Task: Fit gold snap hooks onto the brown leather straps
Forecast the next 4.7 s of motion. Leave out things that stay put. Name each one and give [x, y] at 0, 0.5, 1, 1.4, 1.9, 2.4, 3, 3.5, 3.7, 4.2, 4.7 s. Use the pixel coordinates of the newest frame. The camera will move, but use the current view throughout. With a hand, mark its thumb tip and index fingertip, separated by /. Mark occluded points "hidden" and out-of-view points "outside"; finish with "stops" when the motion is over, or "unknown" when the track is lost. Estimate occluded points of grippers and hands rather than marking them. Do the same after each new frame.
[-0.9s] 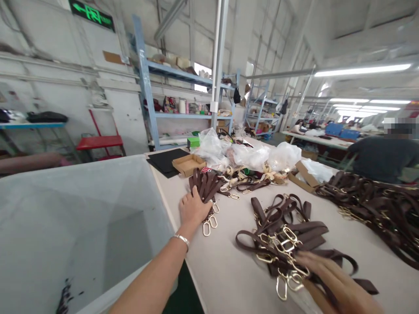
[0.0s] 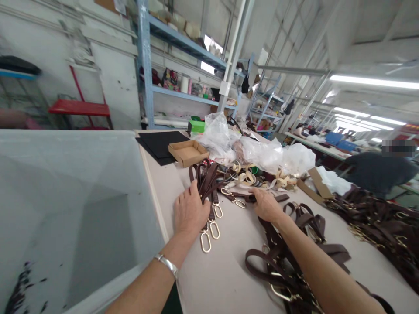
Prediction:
bunch of brown leather straps with gold hooks: [208, 187] [209, 187] [227, 208] [271, 244] [297, 276] [290, 265] [288, 275] [297, 277] [295, 266] [287, 260] [285, 260]
brown leather strap with gold hook: [252, 198] [233, 201] [250, 237] [288, 291] hidden hidden hidden hidden hidden hidden hidden
brown leather strap with gold hook: hidden [278, 207] [278, 207] [278, 207] [278, 207] [272, 199] [263, 204] [397, 224] outside outside outside
left hand: [203, 198]/[197, 181] [203, 197]/[197, 180] [216, 215]/[217, 196] [264, 266]/[273, 242] [285, 307]/[299, 278] [273, 303]/[296, 280] outside/[301, 288] outside/[305, 290] [295, 313]/[301, 283] [300, 301]/[298, 279] [301, 293]/[296, 277]
right hand: [259, 204]/[250, 194] [225, 203]/[225, 199] [245, 241]/[245, 238] [280, 294]/[279, 285] [343, 272]/[330, 270] [277, 196]/[280, 192] [264, 205]/[266, 201] [382, 222]/[370, 205] outside outside unknown

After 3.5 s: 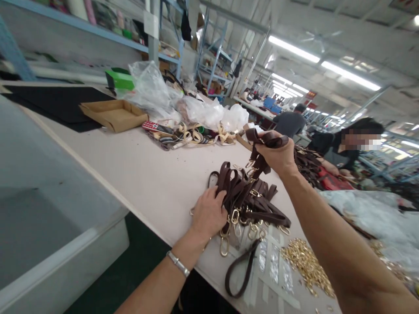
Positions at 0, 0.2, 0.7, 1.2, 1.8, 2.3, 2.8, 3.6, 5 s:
brown leather strap with gold hook: [262, 142] [256, 198] [220, 234] [232, 227] stops
brown leather strap with gold hook: [242, 269] [242, 269] [242, 269] outside outside outside outside outside outside
left hand: [221, 207]/[227, 192] [221, 204]/[225, 189] [223, 197]/[223, 187] [222, 192]/[221, 187] outside outside outside outside outside
right hand: [258, 144]/[255, 136] [252, 196]/[245, 190] [235, 247]/[225, 215] [266, 307]/[248, 296] outside outside outside outside outside

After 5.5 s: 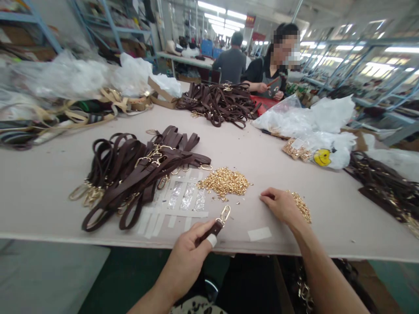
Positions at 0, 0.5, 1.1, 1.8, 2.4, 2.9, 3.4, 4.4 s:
brown leather strap with gold hook: [211, 234] [214, 229] [210, 231] [234, 235] hidden hidden hidden hidden
brown leather strap with gold hook: hidden hidden hidden hidden [199, 158] [201, 163] [181, 161] [184, 255]
left hand: [218, 235]/[224, 219] [220, 238]/[222, 225] [209, 239]/[222, 228] [223, 246]/[237, 239] [197, 163]/[206, 155] [198, 163]/[200, 161] [176, 153]/[187, 142] [182, 260]/[184, 218]
right hand: [263, 197]/[262, 198] [254, 205]/[252, 203] [224, 233]/[220, 234] [238, 236]/[246, 220] unknown

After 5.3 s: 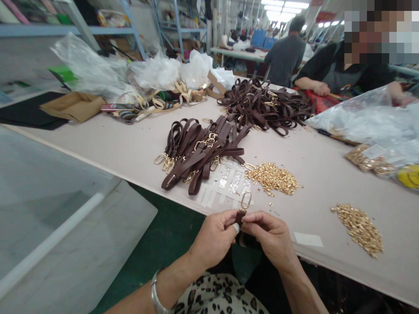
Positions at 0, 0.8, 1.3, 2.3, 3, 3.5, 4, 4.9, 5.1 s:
brown leather strap with gold hook: [239, 221] [249, 226] [256, 228] [263, 222] [263, 223] [263, 225] [264, 226] [276, 232] [286, 230]
left hand: [238, 230]/[252, 214] [243, 232]/[257, 221] [249, 235]/[261, 224] [260, 232]/[274, 216] [258, 230]/[273, 225] [265, 233]/[276, 221] [256, 234]/[271, 229] [267, 235]/[282, 228] [277, 237]/[288, 232]
right hand: [244, 224]/[244, 222] [256, 228]/[254, 229] [265, 232]/[263, 231] [270, 227]/[266, 224] [268, 229]/[264, 227] [269, 228]/[265, 228] [272, 232]/[268, 233] [283, 236]/[281, 240] [291, 239]/[287, 233]

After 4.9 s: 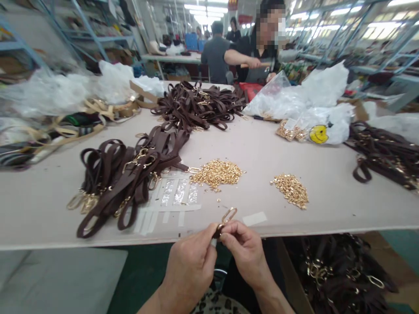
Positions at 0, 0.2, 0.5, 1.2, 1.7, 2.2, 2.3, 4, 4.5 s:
brown leather strap with gold hook: [218, 232] [227, 225] [228, 217] [225, 208] [228, 208] [227, 217] [228, 221] hidden hidden
left hand: [210, 240]/[224, 225] [219, 237]/[231, 226] [224, 228]/[236, 221] [227, 212]/[234, 201] [221, 216]/[233, 202] [226, 221]/[236, 208] [228, 224]/[234, 213] unknown
right hand: [223, 233]/[223, 238] [232, 233]/[226, 228] [234, 224]/[227, 216] [232, 211]/[227, 208] [233, 211]/[231, 212] [235, 218]/[238, 211] [246, 213]/[244, 209] [261, 197]/[257, 195] [265, 194]/[260, 195]

